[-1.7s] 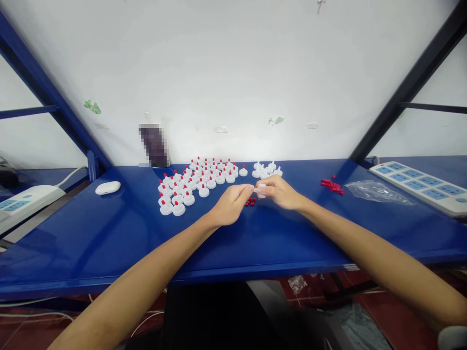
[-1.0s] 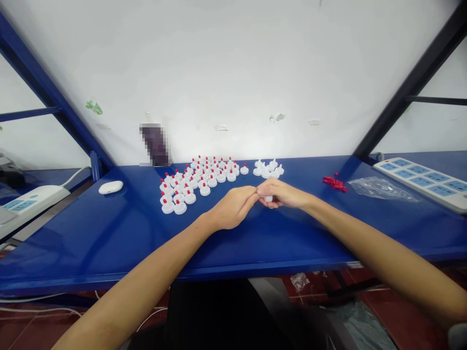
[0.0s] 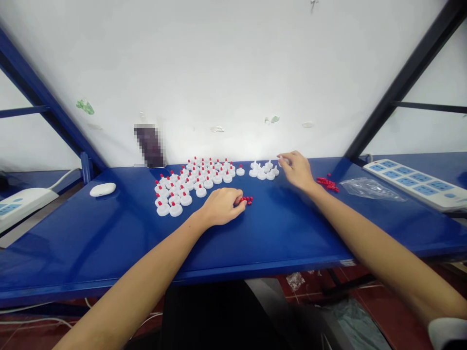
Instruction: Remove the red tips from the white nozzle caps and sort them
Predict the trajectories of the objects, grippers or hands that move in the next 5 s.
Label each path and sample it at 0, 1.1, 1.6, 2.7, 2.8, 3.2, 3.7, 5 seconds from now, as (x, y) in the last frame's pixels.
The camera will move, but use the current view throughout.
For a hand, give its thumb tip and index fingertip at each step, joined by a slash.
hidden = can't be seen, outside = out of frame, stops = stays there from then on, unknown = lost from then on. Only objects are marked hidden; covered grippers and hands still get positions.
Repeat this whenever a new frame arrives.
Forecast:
white nozzle cap: (240, 172) (238, 170) (238, 182) (240, 192) (239, 193) (239, 193) (239, 193) (234, 188)
left hand: (245, 202)/(237, 207) (244, 203)/(236, 204) (237, 188)/(234, 191) (238, 188)/(234, 193) (235, 186)/(233, 192) (226, 176)/(232, 182) (230, 177)/(233, 179) (237, 181)/(239, 187)
right hand: (282, 160)/(277, 158) (241, 168)/(240, 167) (240, 175)/(239, 177) (236, 181)/(239, 187) (238, 179)/(242, 185) (255, 168)/(256, 174) (249, 170)/(250, 175) (242, 195)/(242, 197)

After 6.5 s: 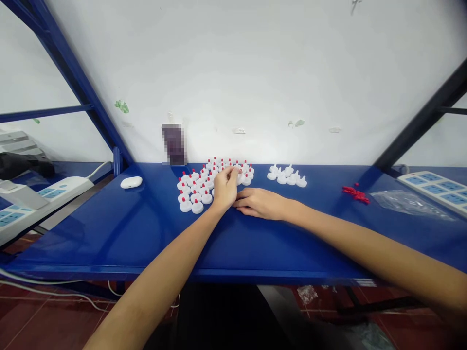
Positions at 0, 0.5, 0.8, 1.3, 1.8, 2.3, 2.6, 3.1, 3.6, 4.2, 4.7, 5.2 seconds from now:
white nozzle cap: (240, 178) (246, 185) (248, 189) (247, 185) (246, 180) (246, 180) (246, 180) (246, 180) (261, 178) (267, 186) (262, 184) (262, 189)
left hand: (237, 170)/(243, 174) (245, 177)/(249, 184) (248, 180)/(251, 187) (245, 177)/(249, 183) (238, 175)/(244, 174) (234, 173)/(241, 173) (236, 173)/(243, 173) (238, 174)/(245, 174) (257, 180)/(260, 178) (262, 187)/(258, 194) (259, 186)/(253, 196) (259, 188)/(252, 196)
right hand: (240, 210)/(233, 211) (255, 202)/(252, 204) (261, 189)/(252, 193) (263, 183)/(253, 186) (255, 181)/(253, 186) (251, 185)/(251, 195) (255, 211)/(246, 199) (252, 206)/(245, 200) (263, 180)/(259, 173) (266, 175)/(267, 190) (261, 192)/(263, 183) (260, 195)/(260, 184)

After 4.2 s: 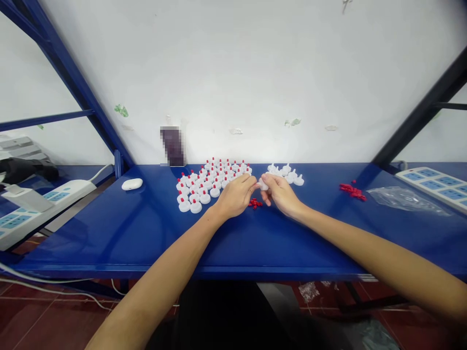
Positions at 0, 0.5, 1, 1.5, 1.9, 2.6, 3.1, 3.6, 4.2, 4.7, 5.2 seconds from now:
white nozzle cap: (263, 185) (258, 182) (258, 188) (259, 184) (260, 188) (260, 185) (260, 180) (255, 186) (256, 188) (253, 188) (247, 188)
left hand: (258, 185)/(254, 193) (255, 185)/(250, 195) (255, 186)/(249, 195) (254, 182)/(245, 194) (254, 186)/(248, 196) (255, 184)/(246, 197) (261, 195)/(255, 183) (257, 191)/(258, 182) (261, 192)/(253, 187) (262, 189)/(252, 199) (253, 177)/(239, 195)
right hand: (261, 174)/(263, 189) (256, 191)/(258, 182) (256, 193)/(256, 183) (255, 190)/(257, 182) (257, 192)/(256, 185) (257, 193)/(258, 182) (258, 186)/(257, 178) (260, 180)/(264, 192) (257, 177)/(266, 193) (257, 178)/(265, 193) (257, 190)/(257, 193)

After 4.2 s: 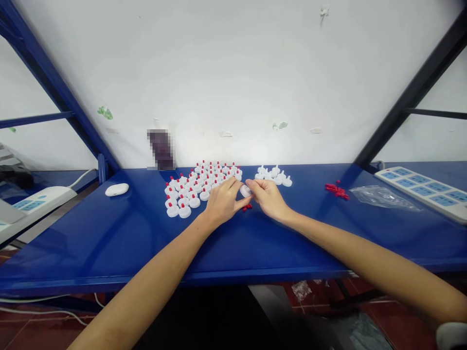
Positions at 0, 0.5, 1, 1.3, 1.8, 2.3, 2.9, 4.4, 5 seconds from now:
white nozzle cap: (245, 191) (243, 191) (236, 192) (237, 192) (237, 185) (225, 179) (238, 190) (242, 190) (255, 180)
left hand: (250, 195)/(243, 190) (251, 192)/(241, 202) (241, 180)/(228, 199) (243, 184)/(238, 201) (247, 187)/(240, 197) (236, 179)/(231, 192) (242, 191)/(238, 194) (234, 193)/(237, 191) (239, 194)/(242, 187)
right hand: (246, 180)/(255, 196) (245, 181)/(254, 196) (246, 193)/(245, 197) (244, 191)/(244, 197) (244, 190)/(245, 201) (249, 190)/(247, 195) (254, 201)/(247, 203) (249, 194)/(239, 194) (258, 181)/(253, 179)

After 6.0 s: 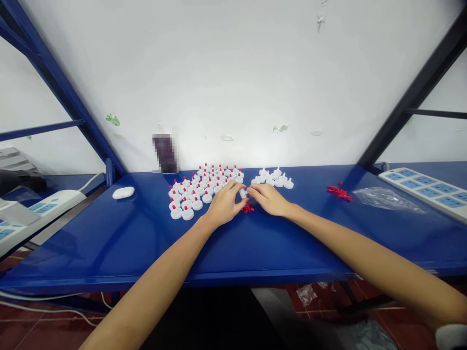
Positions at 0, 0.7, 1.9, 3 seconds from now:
white nozzle cap: (243, 193) (245, 192) (233, 188) (228, 183)
left hand: (246, 198)/(247, 188) (250, 197)/(246, 194) (236, 180)/(235, 195) (236, 183)/(232, 191)
right hand: (247, 188)/(253, 198) (246, 183)/(255, 196) (252, 199)/(262, 203) (258, 203)/(255, 205)

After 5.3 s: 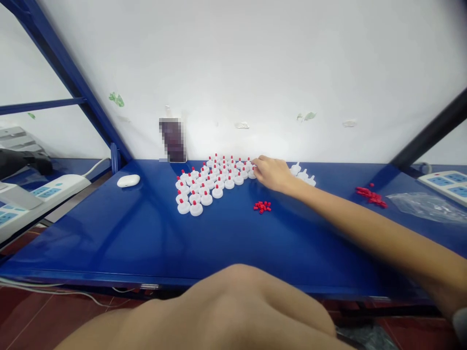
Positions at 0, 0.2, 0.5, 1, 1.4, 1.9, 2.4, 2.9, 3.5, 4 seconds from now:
white nozzle cap: (252, 174) (253, 174) (256, 180) (262, 193) (260, 195) (263, 200) (261, 203) (254, 190) (250, 190) (250, 192)
right hand: (256, 169)/(254, 168) (257, 171)/(254, 170) (265, 171)/(266, 173) (271, 181)/(280, 197) (268, 187)/(276, 202) (273, 192)/(283, 207) (272, 201)/(269, 209) (268, 195)/(273, 212) (277, 206)/(278, 205) (278, 206)/(277, 206)

